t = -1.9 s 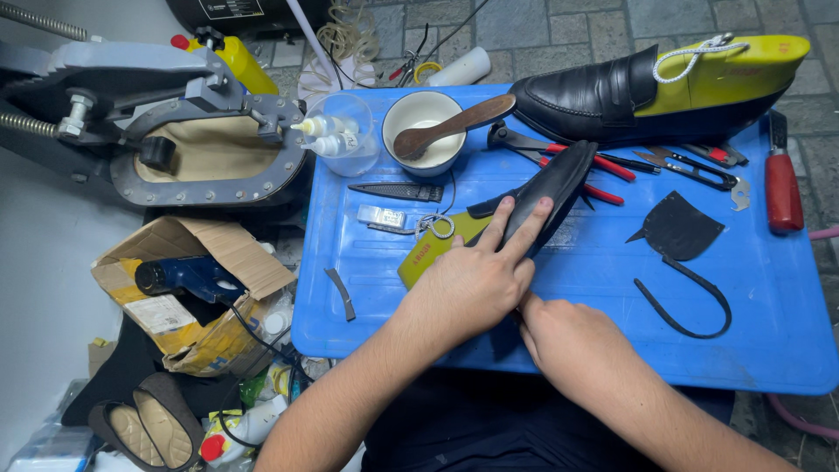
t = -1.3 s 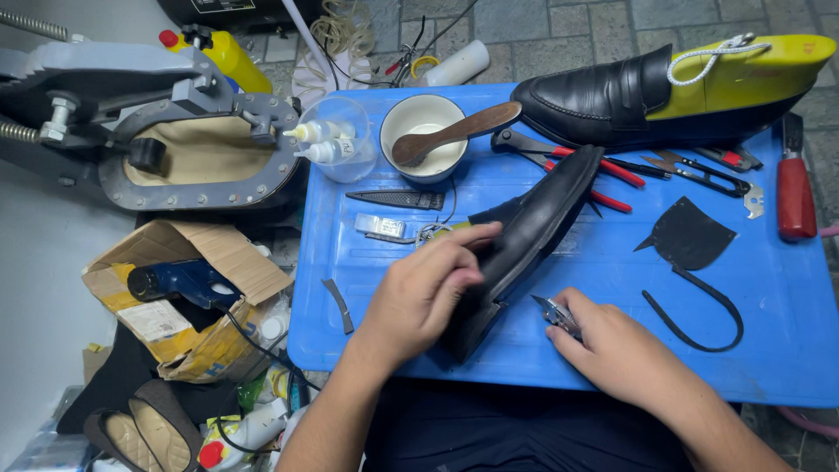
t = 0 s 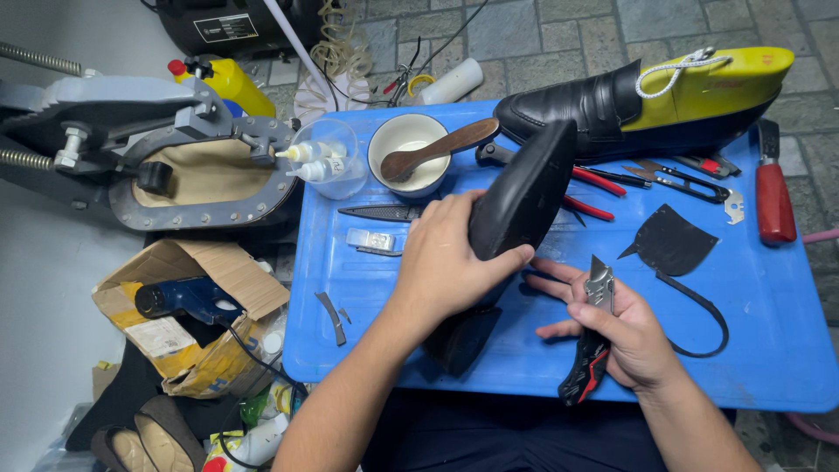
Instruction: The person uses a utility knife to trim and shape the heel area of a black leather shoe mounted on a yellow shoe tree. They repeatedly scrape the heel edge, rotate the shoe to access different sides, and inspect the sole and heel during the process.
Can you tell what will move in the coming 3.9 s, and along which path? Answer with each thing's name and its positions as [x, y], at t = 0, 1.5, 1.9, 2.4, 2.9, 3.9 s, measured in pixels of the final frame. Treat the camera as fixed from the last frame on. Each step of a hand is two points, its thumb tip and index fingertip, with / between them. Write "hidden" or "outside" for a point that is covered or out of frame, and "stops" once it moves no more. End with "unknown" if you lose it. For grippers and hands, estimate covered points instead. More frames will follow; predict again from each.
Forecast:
black leather loafer on yellow shoe last: [505, 233] [503, 294] [504, 296] [494, 280] [500, 297] [521, 307]
red and black utility knife: [593, 330] [674, 297] [640, 293] [617, 267] [632, 302] [638, 312]
left hand: [527, 256]/[484, 194] [450, 362]/[474, 333] [434, 338]/[467, 310] [433, 377]/[443, 292] [460, 419]/[474, 320] [538, 280]/[493, 248]
right hand: [577, 304]/[573, 304] [640, 284]/[642, 271] [592, 291]/[594, 239] [572, 271]/[583, 212] [611, 301]/[610, 284] [622, 319]/[618, 298]

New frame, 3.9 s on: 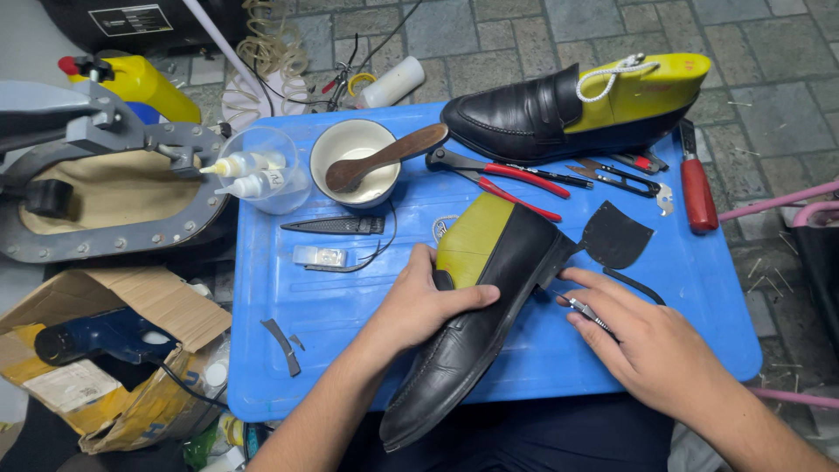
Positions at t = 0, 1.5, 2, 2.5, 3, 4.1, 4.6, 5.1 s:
black leather loafer on yellow shoe last: [478, 319] [496, 319] [497, 318] [498, 317] [500, 318] [488, 312] stops
red and black utility knife: [590, 316] [579, 319] [579, 316] [573, 312] [568, 312] [569, 314] [563, 309] [557, 305]
left hand: [493, 292]/[446, 259] [522, 245]/[485, 226] [520, 244]/[496, 222] [523, 241]/[497, 223] [527, 246]/[499, 220] [508, 239]/[489, 222] stops
right hand: [575, 324]/[570, 303] [575, 337]/[577, 308] [574, 332]/[577, 309] [570, 327]/[578, 314] [566, 329]/[574, 314] [556, 326]/[562, 292] [559, 323]/[567, 301] [552, 315]/[569, 301]

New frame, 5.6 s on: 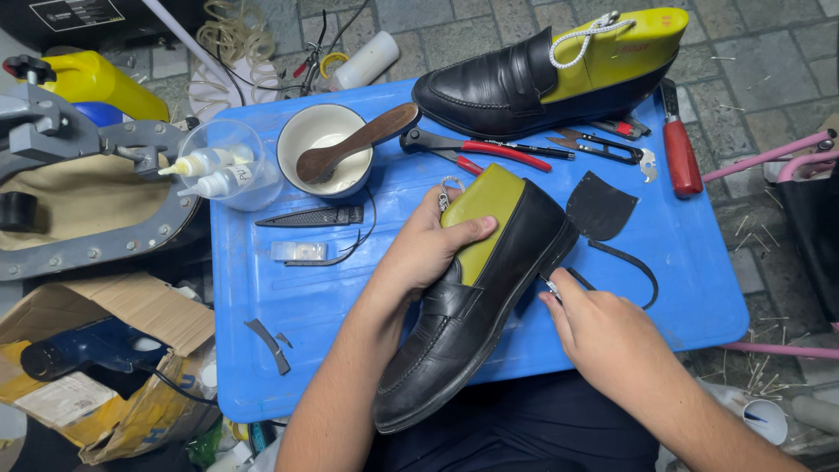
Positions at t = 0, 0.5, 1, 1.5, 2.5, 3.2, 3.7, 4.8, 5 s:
black leather loafer on yellow shoe last: [477, 295] [469, 290] [462, 290] [461, 289] [477, 260] [459, 272] [451, 265] [458, 269] [461, 269]
red and black utility knife: [553, 290] [545, 286] [538, 285] [537, 285] [532, 279] [534, 285] [524, 277] [529, 275] [532, 277]
left hand: [491, 220]/[473, 205] [481, 215]/[470, 203] [478, 217]/[465, 205] [476, 218]/[465, 205] [485, 314]/[477, 253] [514, 285]/[514, 264] [504, 282]/[502, 272] [520, 289]/[514, 277] [518, 289]/[518, 255]
right hand: [545, 305]/[551, 281] [533, 298]/[545, 284] [528, 299]/[545, 293] [529, 298]/[542, 283] [529, 291]/[546, 284] [534, 299]/[548, 288] [533, 300]/[549, 301] [538, 300]/[551, 292] [535, 295]/[548, 289]

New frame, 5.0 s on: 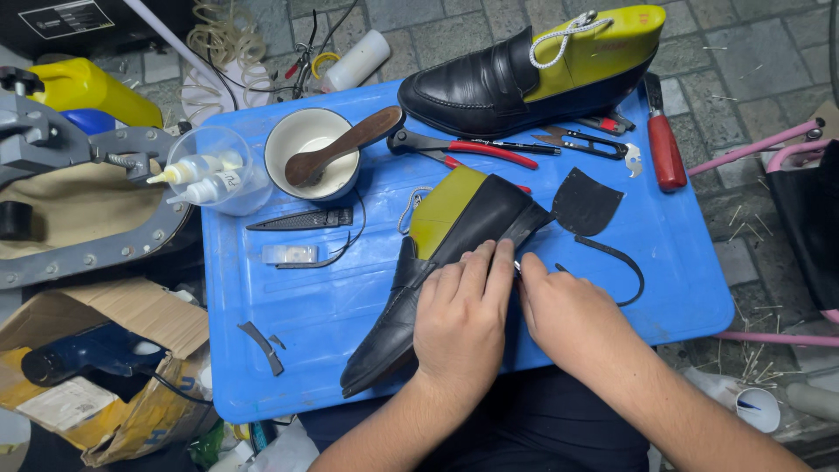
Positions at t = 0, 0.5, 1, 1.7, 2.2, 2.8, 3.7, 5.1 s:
left hand: [499, 281]/[498, 246] [487, 278]/[489, 259] [491, 278]/[489, 253] [503, 288]/[495, 265] [493, 286]/[488, 255] [493, 289]/[488, 259] [497, 288]/[494, 263] [501, 295]/[492, 288]
right hand: [521, 285]/[534, 278] [520, 293]/[538, 297] [521, 294]/[539, 291] [516, 285]/[533, 279] [518, 292]/[532, 287] [517, 290]/[537, 290] [516, 288]/[524, 282] [525, 300]/[530, 286]

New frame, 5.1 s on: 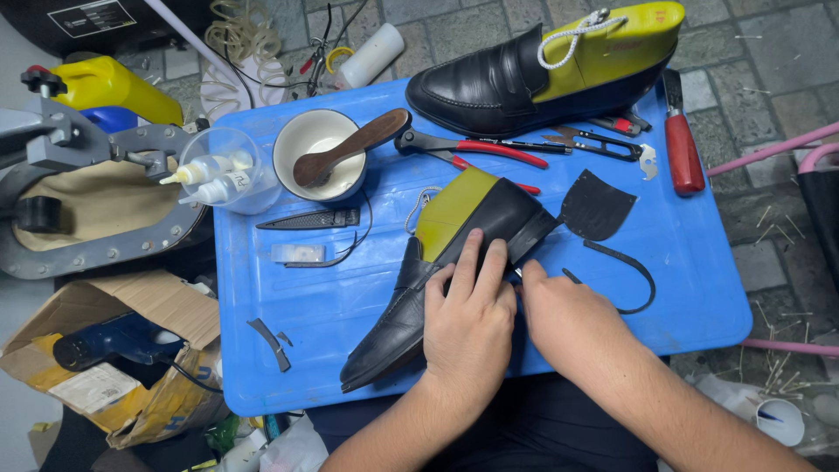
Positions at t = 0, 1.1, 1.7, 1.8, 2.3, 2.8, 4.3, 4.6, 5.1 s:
red and black utility knife: [518, 273] [521, 278] [525, 285] [525, 284] [518, 278] [524, 283] [515, 285] [513, 281] [578, 276]
left hand: [508, 296]/[500, 288] [496, 296]/[487, 296] [496, 298]/[488, 296] [496, 299]/[488, 297] [504, 304]/[493, 299] [496, 306]/[486, 302] [497, 308]/[486, 301] [493, 311]/[484, 305] [502, 328]/[496, 333]
right hand: [534, 300]/[540, 287] [519, 293]/[538, 298] [521, 300]/[537, 302] [520, 298]/[537, 302] [531, 306]/[537, 292] [520, 297]/[537, 300] [515, 301]/[531, 299] [518, 300]/[533, 296] [535, 275]/[543, 230]

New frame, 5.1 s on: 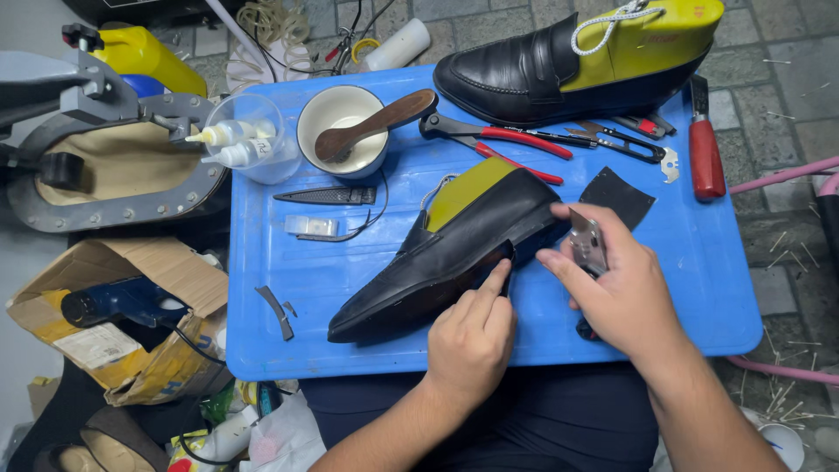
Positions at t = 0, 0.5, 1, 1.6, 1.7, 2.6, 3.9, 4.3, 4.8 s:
black leather loafer on yellow shoe last: [452, 256] [452, 249] [452, 245] [460, 234] [462, 233] [448, 236] [449, 234] stops
red and black utility knife: [589, 262] [575, 239] [578, 215] [573, 229] [573, 230] [583, 236] [554, 238] stops
left hand: [507, 311]/[500, 315] [449, 360]/[427, 355] [406, 319]/[378, 275] [426, 292]/[390, 226] [436, 292]/[392, 223] [404, 307]/[392, 243] [412, 345]/[423, 296] [415, 347]/[427, 301] [416, 343]/[430, 293]
right hand: [545, 259]/[556, 216] [533, 232]/[538, 190] [534, 207]/[545, 161] [550, 188]/[550, 159] [552, 188]/[552, 160] [547, 212]/[557, 178] [550, 260]/[571, 248] [550, 262]/[572, 251] [548, 262]/[563, 234]

